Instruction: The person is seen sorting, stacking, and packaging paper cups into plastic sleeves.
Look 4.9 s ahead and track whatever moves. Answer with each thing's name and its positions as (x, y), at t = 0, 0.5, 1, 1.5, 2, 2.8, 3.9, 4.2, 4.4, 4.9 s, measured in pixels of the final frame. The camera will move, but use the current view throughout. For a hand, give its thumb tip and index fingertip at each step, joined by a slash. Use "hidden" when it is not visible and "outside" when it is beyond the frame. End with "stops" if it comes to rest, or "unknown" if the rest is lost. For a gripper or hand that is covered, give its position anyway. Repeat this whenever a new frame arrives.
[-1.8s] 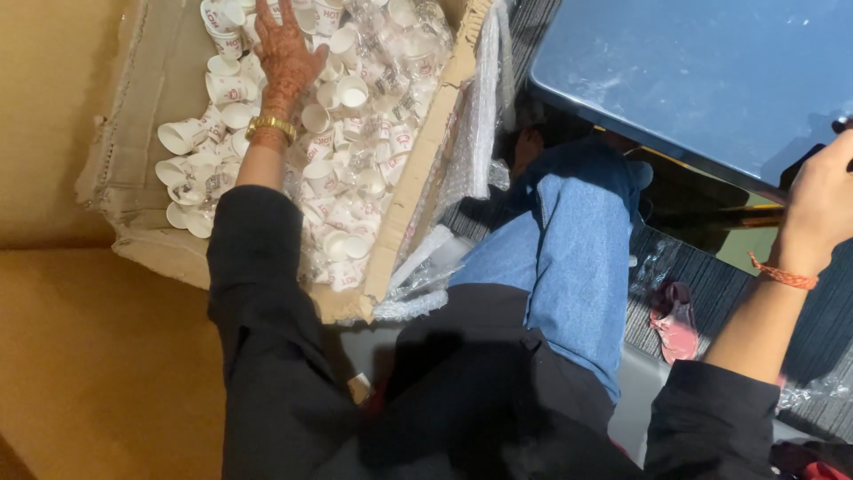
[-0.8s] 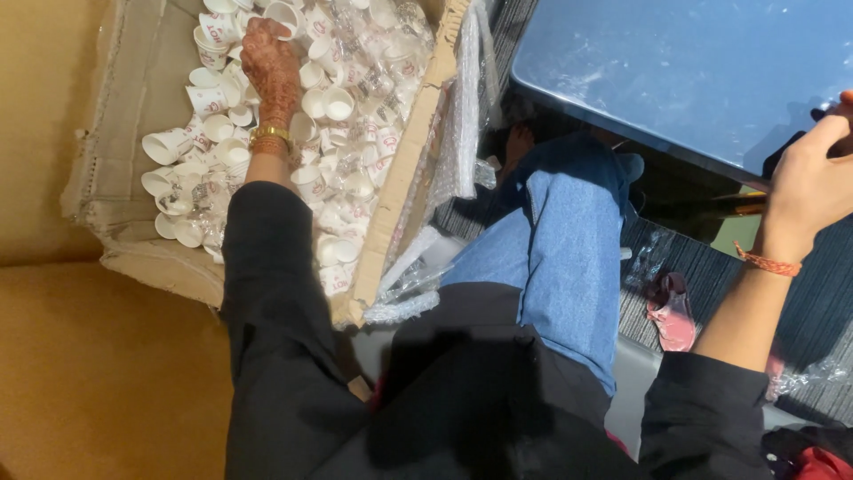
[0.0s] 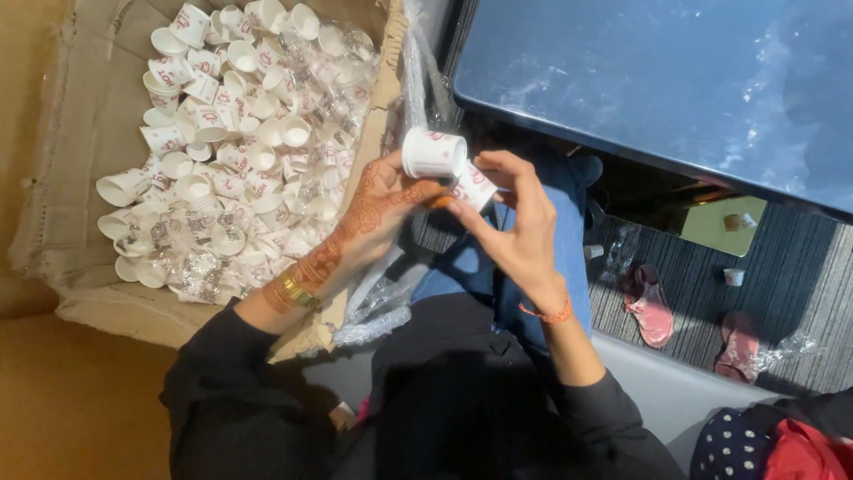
white paper cup with red print: (472, 188) (601, 113) (608, 84) (608, 84) hidden hidden hidden hidden hidden hidden
white paper cup with red print: hidden hidden hidden (518, 161) (618, 85) (616, 93) hidden hidden hidden hidden
white paper cup with red print: (430, 145) (451, 173) (455, 174) (456, 175) (459, 178) (494, 169) (606, 82) stops
white paper cup with red print: (435, 153) (413, 142) (423, 140) (423, 144) (427, 145) (436, 143) (453, 170) (454, 173) (466, 174) (517, 189)
left hand: (441, 185)/(445, 157) (421, 169)/(421, 148) (425, 168)/(434, 152) (429, 174)/(437, 154) (430, 172)/(437, 155) (427, 165)/(444, 158) (428, 170)/(451, 177) (429, 174)/(451, 183) (430, 176)/(449, 182) (432, 188)/(437, 149)
right hand: (458, 203)/(491, 152) (578, 125)/(611, 91) (516, 166)/(561, 127) (523, 180)/(555, 145) (610, 102)/(652, 63) (498, 187)/(522, 147) (457, 201)/(480, 161) (456, 205)/(479, 159) (465, 197)/(485, 160) (520, 204)/(540, 178)

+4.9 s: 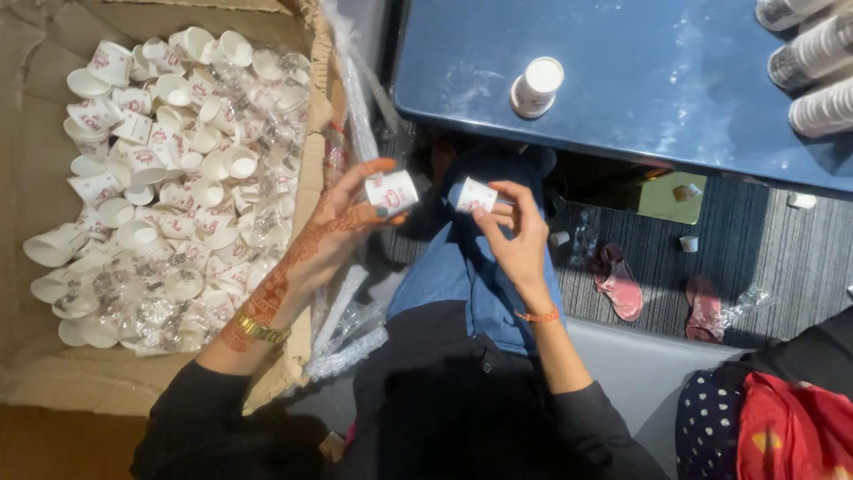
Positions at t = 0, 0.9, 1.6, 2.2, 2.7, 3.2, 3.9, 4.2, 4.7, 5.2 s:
white paper cup with red print: (473, 197) (469, 218) (579, 98) (545, 62) stops
white paper cup with red print: (391, 192) (553, 62) (536, 70) hidden hidden hidden hidden hidden hidden hidden
left hand: (389, 208)/(390, 168) (559, 97)/(556, 44) (545, 102)/(521, 9) (543, 102)/(537, 22) (496, 95)/(501, 3) (459, 6)/outside unknown
right hand: (479, 211)/(494, 184) (464, 230)/(481, 209) (564, 121)/(611, 86) (528, 80)/(554, 25) (522, 83)/(552, 28) (526, 85)/(554, 31) (536, 88)/(565, 36) (546, 93)/(565, 37) (534, 87)/(557, 39) (544, 91)/(562, 36)

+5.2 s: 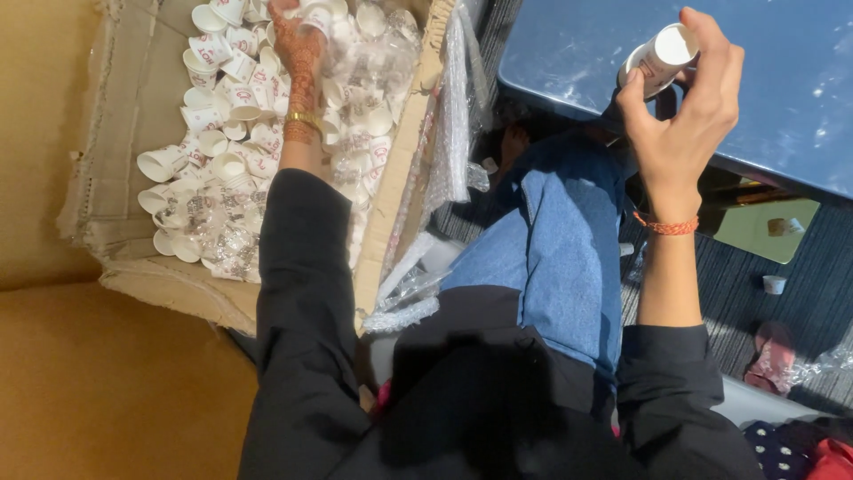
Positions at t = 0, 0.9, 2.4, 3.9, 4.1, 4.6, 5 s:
white paper cup with red print: hidden hidden hidden (524, 154) (525, 158) (514, 196) (541, 152)
white paper cup with red print: hidden hidden hidden (555, 104) (555, 107) (571, 166) (597, 196)
left hand: (323, 15)/outside (343, 14)/(331, 3) outside (529, 118)/(548, 112) (532, 120)/(557, 119) (552, 163)/(561, 172) (541, 152)/(548, 140)
right hand: (648, 86)/(686, 26) (644, 89)/(686, 25) (629, 76)/(685, 28) (675, 76)/(722, 17) (654, 94)/(702, 35) (540, 191)/(576, 126) (574, 197)/(610, 168)

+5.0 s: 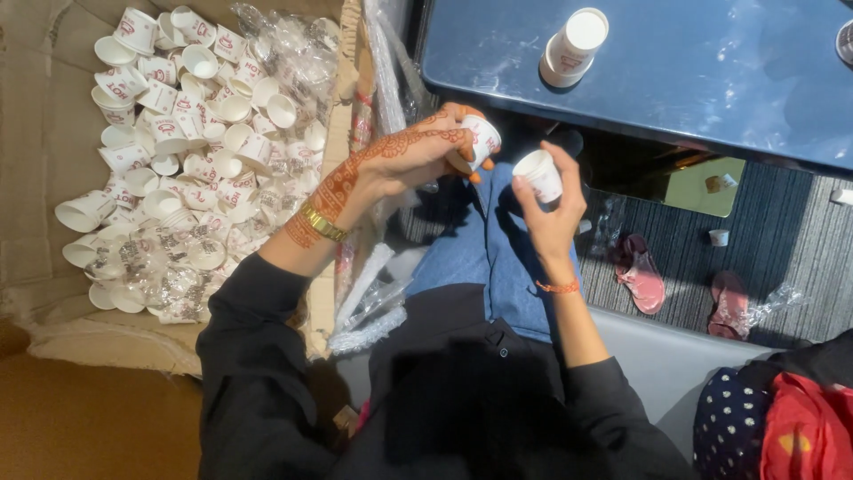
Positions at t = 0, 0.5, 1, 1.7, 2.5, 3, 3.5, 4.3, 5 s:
white paper cup with red print: (478, 139) (546, 25) (577, 32) (554, 43) (554, 43) (554, 43) hidden hidden hidden
white paper cup with red print: (538, 175) (502, 193) (501, 195) (516, 203) (512, 203) (585, 172) (558, 33) (561, 33) hidden
white paper cup with red print: hidden hidden hidden hidden hidden (518, 114) (481, 37) (628, 90) (640, 112)
white paper cup with red print: hidden hidden hidden hidden hidden hidden (464, 64) (539, 82) (567, 34)
left hand: (476, 139)/(484, 126) (539, 104)/(525, 39) (571, 69)/(591, 6) (525, 175)/(532, 136) (506, 215)/(508, 179) (511, 149)/(500, 96) (490, 85)/(458, 23) (537, 122)/(531, 46) (565, 69)/(550, 8)
right hand: (517, 179)/(546, 146) (482, 201)/(502, 169) (482, 204)/(499, 171) (491, 207)/(514, 175) (494, 216)/(527, 185) (554, 163)/(603, 145) (529, 50)/(571, 9) (638, 98)/(635, 74) (648, 119)/(672, 98)

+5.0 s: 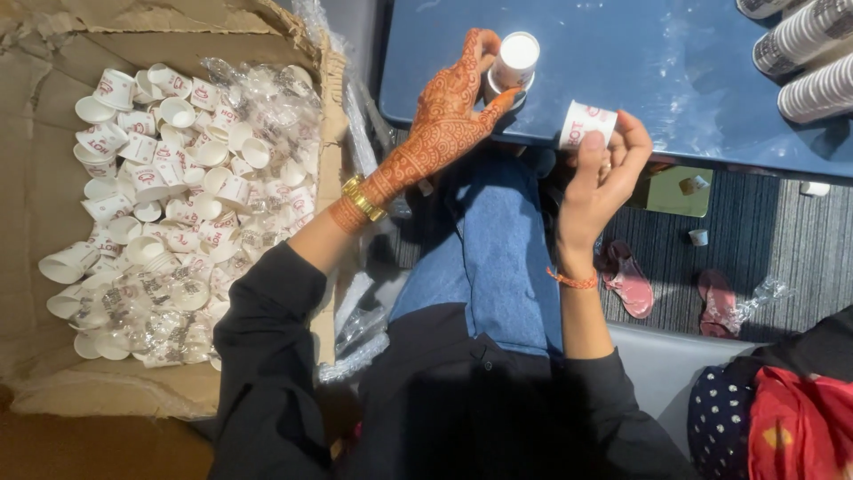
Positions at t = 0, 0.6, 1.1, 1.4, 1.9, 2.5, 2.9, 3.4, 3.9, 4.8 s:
white paper cup with red print: (588, 128) (516, 59) stops
white paper cup with red print: (514, 64) (501, 85) hidden hidden hidden hidden hidden hidden hidden hidden
white paper cup with red print: hidden hidden hidden hidden hidden hidden hidden (367, 79) (482, 170) (456, 113)
white paper cup with red print: hidden hidden hidden hidden hidden hidden (160, 139) (354, 136) (450, 195) (423, 147)
right hand: (594, 135)/(614, 114) (503, 76)/(527, 39) (467, 189)/(487, 169) (445, 217)/(449, 193) (447, 215)/(448, 197) (450, 215)/(450, 199) (451, 213)/(452, 197) (458, 206)/(459, 192) (481, 213)/(494, 143) (536, 156)/(566, 122)

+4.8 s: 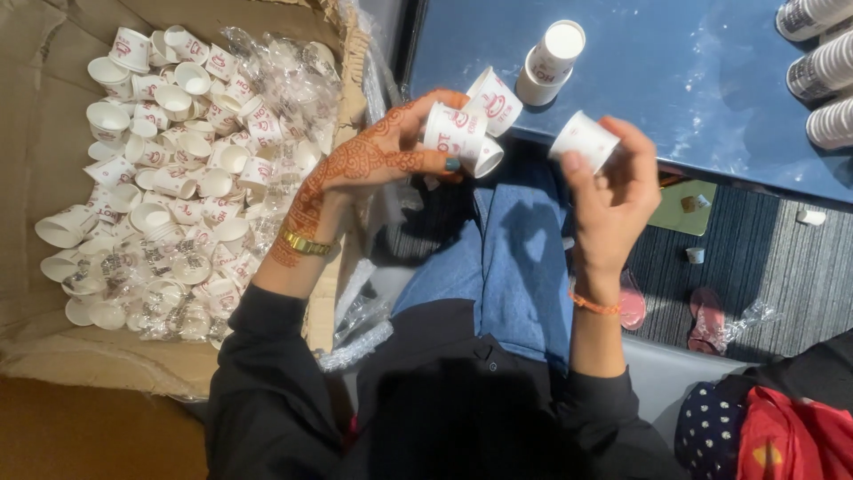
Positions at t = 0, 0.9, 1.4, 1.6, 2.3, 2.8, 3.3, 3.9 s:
white paper cup with red print: (584, 143) (559, 44) (559, 44) hidden hidden hidden hidden hidden
white paper cup with red print: (481, 156) (480, 133) (593, 42) (550, 44) (559, 51) (559, 51) hidden hidden
white paper cup with red print: (492, 101) (481, 75) (467, 58) (478, 70) (511, 119) (587, 84) (558, 54) (558, 54)
white paper cup with red print: (454, 133) (447, 96) (449, 93) (456, 110) (468, 149) (462, 122) (467, 125) (530, 139)
left hand: (457, 173)/(473, 111) (418, 144)/(449, 81) (449, 124)/(448, 71) (460, 144)/(458, 84) (459, 193)/(486, 121) (461, 151)/(473, 103) (464, 146)/(478, 111) (476, 163)/(494, 125)
right hand: (569, 153)/(603, 121) (474, 144)/(515, 94) (589, 51)/(632, 4) (542, 57)/(566, 9) (507, 140)/(533, 110) (571, 103)/(634, 85) (526, 99)/(575, 62) (532, 149)/(558, 121)

